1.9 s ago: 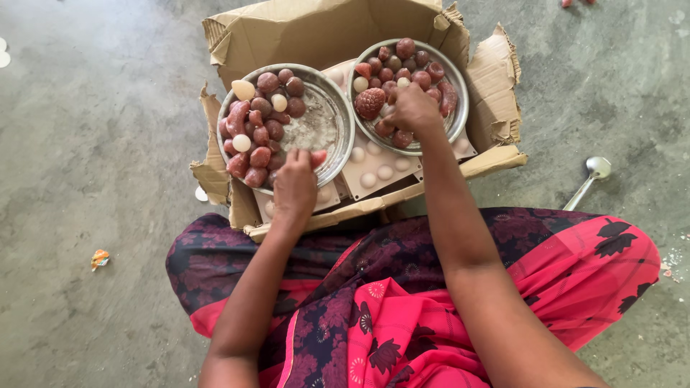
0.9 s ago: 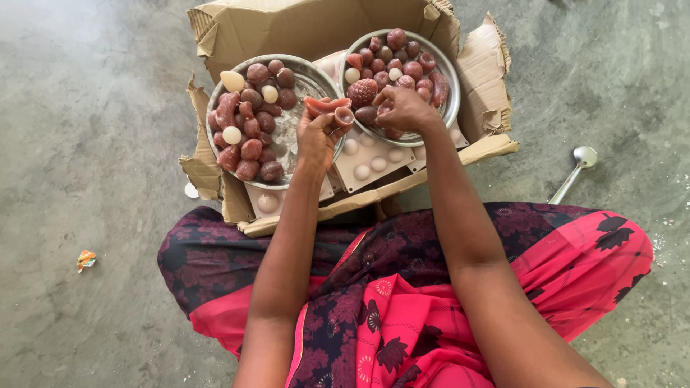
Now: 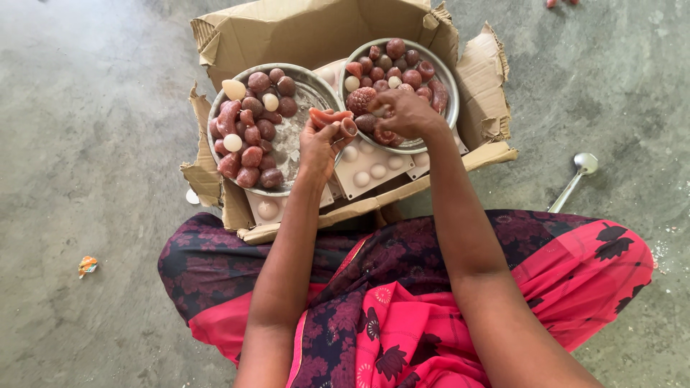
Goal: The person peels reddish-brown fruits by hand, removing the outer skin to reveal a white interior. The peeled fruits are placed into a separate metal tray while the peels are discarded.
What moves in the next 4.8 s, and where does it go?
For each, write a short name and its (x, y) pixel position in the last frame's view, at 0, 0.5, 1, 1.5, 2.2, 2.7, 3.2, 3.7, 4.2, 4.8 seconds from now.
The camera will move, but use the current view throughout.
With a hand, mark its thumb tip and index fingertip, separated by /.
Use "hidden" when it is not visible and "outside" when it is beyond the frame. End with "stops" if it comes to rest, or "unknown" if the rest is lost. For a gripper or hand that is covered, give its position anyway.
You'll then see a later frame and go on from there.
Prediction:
curved reddish banana-shaped piece: (329, 115) (324, 117) (333, 117) (332, 110) (387, 78) (368, 81) stops
thick reddish banana-shaped piece: (227, 117) (227, 117) (227, 117) (227, 117) (225, 106) (223, 98) (285, 90) (331, 116) (394, 78) (383, 82)
left hand: (334, 122)/(332, 110) (332, 119)/(331, 112) (334, 125)/(330, 110) (342, 112)/(338, 113) (251, 116)/(240, 109) (225, 117)/(222, 98) (280, 98)/(276, 95) (326, 115)/(321, 105) (267, 133)/(237, 105) (282, 143)/(256, 104)
right hand: (376, 126)/(372, 111) (380, 109)/(387, 99) (385, 109)/(378, 99) (347, 118)/(343, 105) (397, 85)/(403, 79) (390, 100)/(383, 95) (392, 103)/(390, 97) (346, 114)/(340, 106) (403, 79)/(410, 77) (400, 84)/(406, 88)

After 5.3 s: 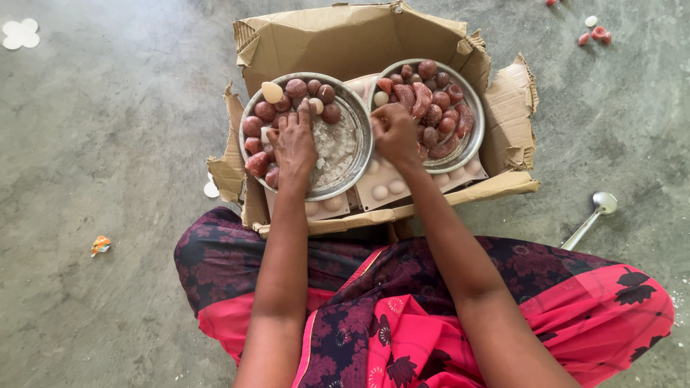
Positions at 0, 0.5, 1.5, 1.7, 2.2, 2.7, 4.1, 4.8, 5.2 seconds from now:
left hand: (304, 133)/(304, 98) (356, 152)/(355, 110) (324, 100)/(327, 104) (336, 104)/(337, 105) (341, 111)/(339, 111) (312, 107)/(310, 105) (308, 122)/(312, 115) (336, 145)/(325, 124) (332, 144)/(331, 121)
right hand: (372, 119)/(374, 120) (370, 122)/(374, 105) (427, 84)/(426, 64) (347, 132)/(344, 96) (460, 73)/(469, 73) (449, 85)/(458, 84) (329, 132)/(320, 106) (427, 95)/(436, 82) (463, 105)/(471, 99)

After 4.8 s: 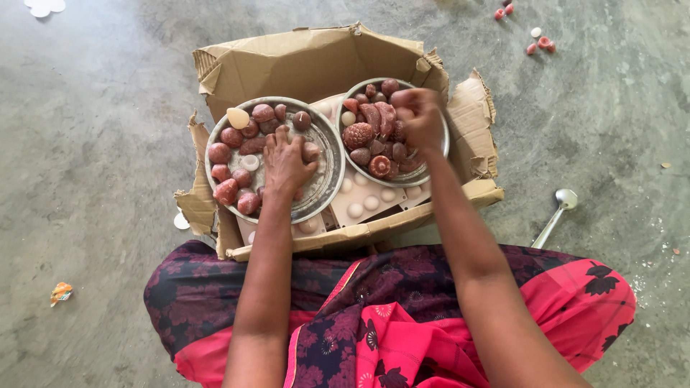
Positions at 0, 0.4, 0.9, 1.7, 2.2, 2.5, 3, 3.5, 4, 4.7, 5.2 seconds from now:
small cream ball: hidden hidden hidden hidden (258, 116) (255, 118) (263, 117) (265, 118) (266, 118) (342, 109) (386, 103)
dark brown ball: (302, 121) (302, 121) (302, 121) (302, 121) (302, 121) (277, 110) (349, 114) (413, 118) (413, 114) (408, 119) hidden
left hand: (315, 165)/(302, 145) (311, 164)/(308, 142) (308, 165)/(310, 139) (310, 164)/(312, 137) (268, 126)/(253, 104) (246, 138)/(242, 110) (253, 137)/(249, 111) (257, 138)/(253, 112) (258, 138)/(257, 111) (308, 136)/(300, 118) (293, 141)/(295, 129)
right hand: (398, 111)/(406, 98) (433, 117)/(440, 112) (433, 109)/(431, 87) (442, 121)/(442, 101) (369, 113)/(359, 95) (284, 129)/(275, 103) (334, 108)/(337, 92) (405, 122)/(405, 105) (409, 118)/(409, 111) (307, 144)/(303, 126) (387, 108)/(384, 98)

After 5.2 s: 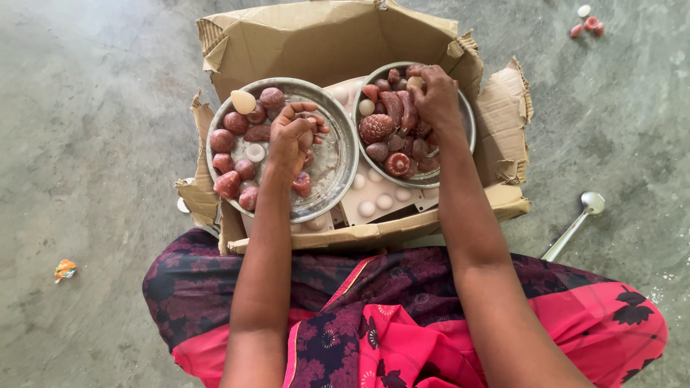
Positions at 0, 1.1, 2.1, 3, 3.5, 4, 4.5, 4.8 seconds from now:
large reddish ball: (272, 98) (272, 98) (272, 98) (283, 111) (290, 112) (298, 112) hidden hidden
rounded reddish piece: (235, 122) (235, 122) hidden hidden (248, 124) (255, 125) stops
left hand: (309, 122)/(312, 108) (307, 117)/(310, 106) (282, 121)/(252, 86) (302, 126)/(273, 97) (302, 135)/(295, 98) (300, 125)/(295, 102) stops
right hand: (415, 88)/(413, 76) (380, 103)/(382, 98) (401, 78)/(415, 58) (397, 79)/(401, 70) (393, 86)/(398, 63) (389, 89)/(397, 78) (384, 90)/(398, 81) (383, 95)/(397, 82)

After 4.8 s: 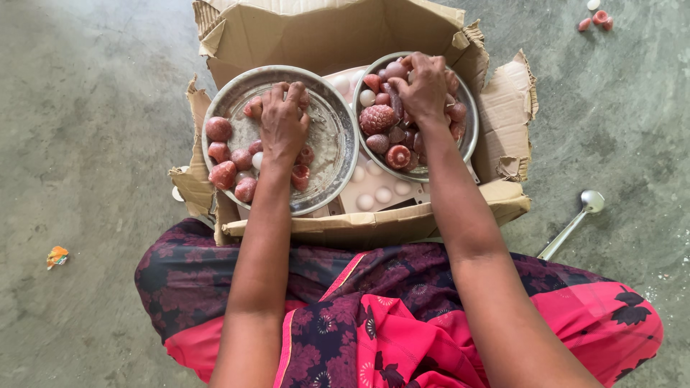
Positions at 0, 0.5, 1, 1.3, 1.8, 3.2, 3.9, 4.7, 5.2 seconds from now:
cream teardrop-shaped piece: hidden hidden hidden hidden (399, 78) (408, 102) stops
rounded reddish piece: (252, 109) (252, 109) (252, 109) (252, 109) (252, 109) hidden (314, 106) (321, 102) hidden
left hand: (305, 113)/(301, 85) (336, 114)/(332, 91) (321, 104)/(315, 96) (300, 86)/(309, 94) (287, 86)/(304, 99) (284, 121)/(262, 96) (333, 107)/(316, 92) (327, 98)/(323, 76) (361, 126)/(338, 97)
right hand: (389, 80)/(405, 66) (346, 106)/(344, 87) (390, 89)/(393, 66) (354, 98)/(363, 72) (387, 86)/(397, 65) (412, 88)/(413, 75) (340, 120)/(337, 89) (412, 110)/(417, 99) (397, 115)/(399, 89)

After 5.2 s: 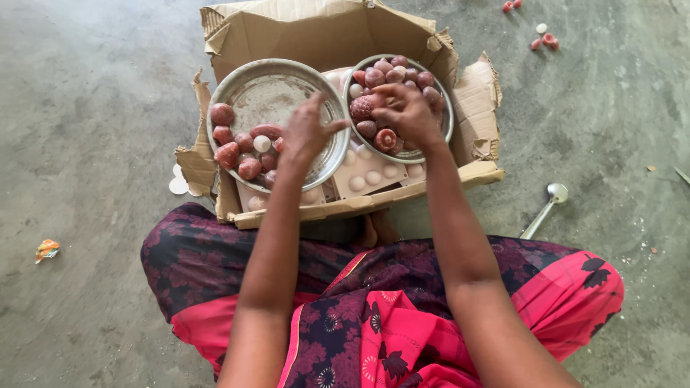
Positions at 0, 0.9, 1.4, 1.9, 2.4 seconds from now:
left hand: (345, 125)/(324, 102) (330, 148)/(332, 131) (335, 118)/(325, 121) (312, 140)/(313, 142) (322, 154)/(321, 145)
right hand: (376, 115)/(377, 93) (390, 104)/(397, 90) (387, 113)/(392, 90) (430, 98)/(438, 81) (436, 101)/(442, 85)

